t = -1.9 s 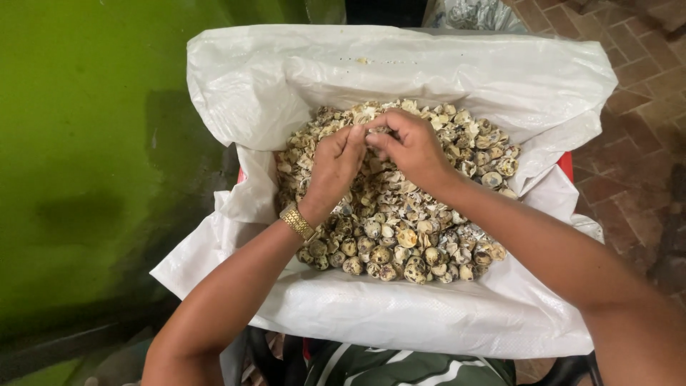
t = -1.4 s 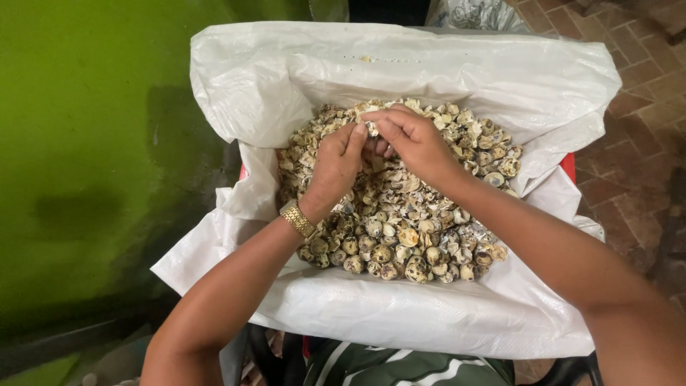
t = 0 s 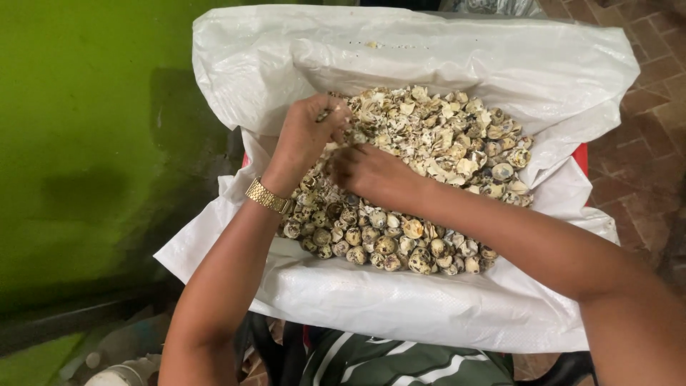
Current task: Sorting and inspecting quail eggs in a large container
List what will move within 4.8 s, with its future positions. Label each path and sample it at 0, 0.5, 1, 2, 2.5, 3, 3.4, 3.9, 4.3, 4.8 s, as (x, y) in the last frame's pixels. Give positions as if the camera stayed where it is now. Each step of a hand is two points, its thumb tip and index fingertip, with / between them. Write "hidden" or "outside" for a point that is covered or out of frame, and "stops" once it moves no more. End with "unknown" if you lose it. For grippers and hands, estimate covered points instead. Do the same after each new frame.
bunch of broken quail eggshell pieces: (325, 114) (324, 114) (370, 127) (344, 112) (339, 126) (334, 116) (337, 120) (335, 126) (328, 124) (337, 109)
left hand: (343, 111)/(347, 115) (333, 112)/(339, 125) (370, 124)/(379, 154) (345, 114)/(355, 119) (340, 111)/(353, 121) (337, 127)/(343, 108) (346, 116)/(352, 132) (340, 128)/(354, 120) (329, 104)/(348, 111) (339, 104)/(344, 122)
right hand: (351, 179)/(340, 183) (382, 152)/(371, 138) (379, 138)/(375, 133) (378, 199)/(372, 180) (382, 151)/(384, 152) (373, 185)/(360, 184) (376, 156)/(367, 149) (386, 141)/(371, 130) (401, 138)/(387, 129) (406, 134)/(396, 123)

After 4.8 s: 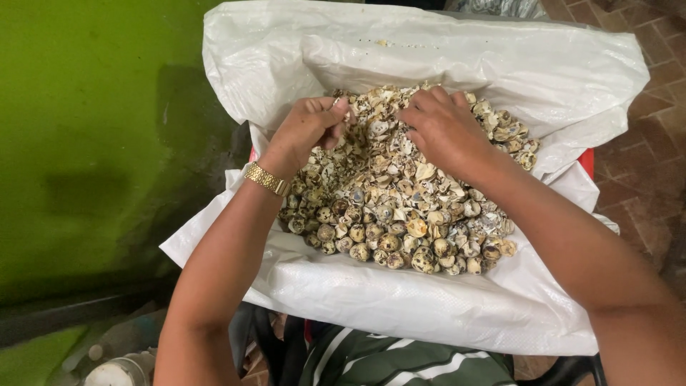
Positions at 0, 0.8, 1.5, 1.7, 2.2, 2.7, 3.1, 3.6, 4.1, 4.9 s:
bunch of broken quail eggshell pieces: (342, 104) (340, 111) (339, 117) (332, 113) (340, 124) (389, 123) (389, 125) (399, 121) (388, 126) (390, 127)
left hand: (345, 99)/(349, 117) (351, 115)/(353, 114) (351, 126)/(347, 117) (358, 120)/(343, 116) (343, 130)/(338, 130) (396, 138)/(396, 103) (393, 144)/(389, 124) (401, 144)/(400, 114) (383, 129)/(386, 120) (388, 129)/(382, 129)
right hand: (411, 131)/(401, 120) (409, 130)/(400, 116) (409, 131)/(401, 116) (411, 133)/(405, 117) (409, 135)/(405, 122) (391, 136)/(391, 128) (387, 135)/(387, 135) (400, 114)/(398, 123) (397, 131)/(385, 142) (394, 120)/(390, 149)

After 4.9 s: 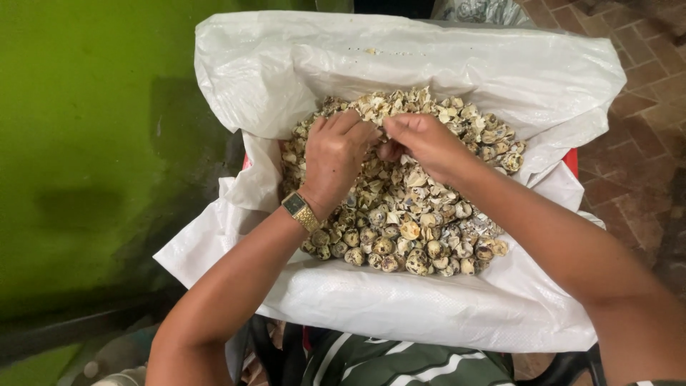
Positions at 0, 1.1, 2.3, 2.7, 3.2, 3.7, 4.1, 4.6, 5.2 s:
bunch of broken quail eggshell pieces: (381, 131) hidden (357, 124) (346, 112) hidden hidden hidden (371, 124) (381, 129)
left hand: (378, 133)/(373, 133) (336, 109)/(339, 130) (374, 132)/(365, 109) (350, 105)/(345, 120) (344, 119)/(340, 108) (371, 125)/(366, 146) (368, 128)/(375, 150) (370, 124)/(367, 147) (384, 131)/(390, 155)
right hand: (384, 124)/(381, 153) (378, 197)/(363, 193) (385, 135)/(390, 132) (371, 146)/(362, 141) (366, 220)/(352, 212) (373, 147)/(367, 136) (375, 139)/(374, 135) (380, 128)/(368, 117) (386, 124)/(383, 137)

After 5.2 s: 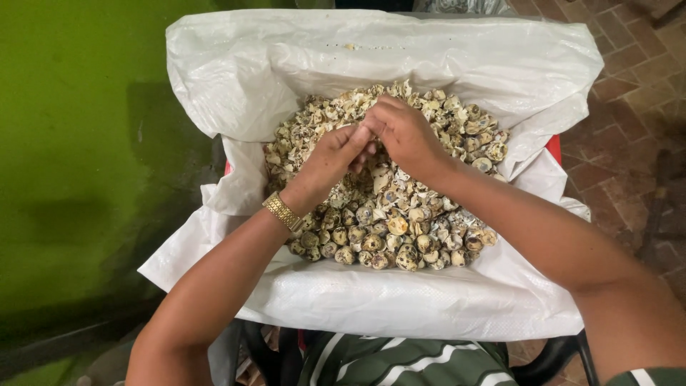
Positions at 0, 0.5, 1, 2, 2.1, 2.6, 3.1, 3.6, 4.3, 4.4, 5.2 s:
bunch of broken quail eggshell pieces: (363, 125) (357, 123) (343, 118) (310, 107) (307, 105) (294, 105) (307, 113) (362, 126) (324, 92) (327, 95) (351, 119)
left hand: (367, 127)/(375, 151) (355, 120)/(364, 138) (318, 97)/(326, 129) (331, 105)/(314, 134) (326, 105)/(312, 131) (310, 101)/(318, 113) (333, 112)/(327, 108) (383, 147)/(363, 132) (321, 92)/(319, 115) (326, 99)/(322, 126) (349, 120)/(334, 143)
right hand: (368, 120)/(366, 134) (364, 134)/(353, 126) (360, 171)/(355, 165) (365, 198)/(355, 190) (370, 184)/(375, 182) (368, 128)/(361, 123) (360, 154)/(351, 145) (366, 125)/(373, 141) (342, 179)/(336, 188) (338, 208)/(328, 204) (366, 127)/(370, 140)

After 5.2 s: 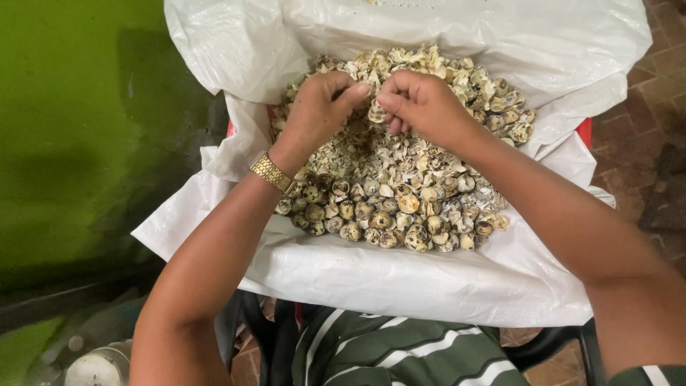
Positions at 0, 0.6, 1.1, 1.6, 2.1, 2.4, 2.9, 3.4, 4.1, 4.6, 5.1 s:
bunch of broken quail eggshell pieces: (368, 86) (376, 95) (375, 83) (372, 95) (320, 55) (325, 56) outside (327, 33) (373, 68) (385, 76) (371, 77)
left hand: (365, 86)/(347, 111) (381, 101)/(375, 114) (370, 79)/(382, 128) (373, 89)/(374, 110) (315, 36)/(314, 76) (318, 39)/(324, 59) outside/(300, 14) (334, 26)/(344, 44) (377, 79)/(371, 66) (378, 79)/(389, 99) (375, 79)/(369, 98)
right hand: (384, 95)/(388, 110) (380, 97)/(384, 102) (380, 88)/(391, 104) (373, 98)/(370, 95) (381, 167)/(373, 155) (421, 117)/(414, 105) (372, 174)/(383, 161) (383, 127)/(386, 130) (386, 75)/(382, 70) (384, 82)/(382, 81) (373, 91)/(380, 88)

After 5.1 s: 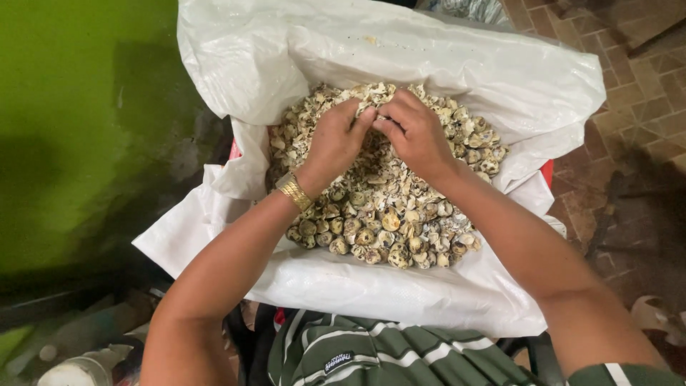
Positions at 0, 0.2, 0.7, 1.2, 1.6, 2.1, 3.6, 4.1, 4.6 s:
bunch of broken quail eggshell pieces: (371, 108) (376, 105) (373, 96) (375, 95) (354, 97) (328, 82) (382, 118) (381, 111) (378, 109)
left hand: (374, 111)/(367, 126) (383, 108)/(368, 123) (377, 100)/(377, 120) (386, 106)/(380, 101) (370, 95)/(363, 109) (351, 79)/(329, 108) (377, 115)/(383, 117) (376, 108)/(370, 126) (381, 114)/(374, 133)
right hand: (372, 122)/(378, 119) (374, 122)/(386, 131) (387, 123)/(395, 133) (388, 113)/(391, 130) (384, 115)/(385, 112) (363, 216)/(343, 197) (386, 117)/(375, 127) (386, 117)/(374, 130) (381, 120)/(380, 127)

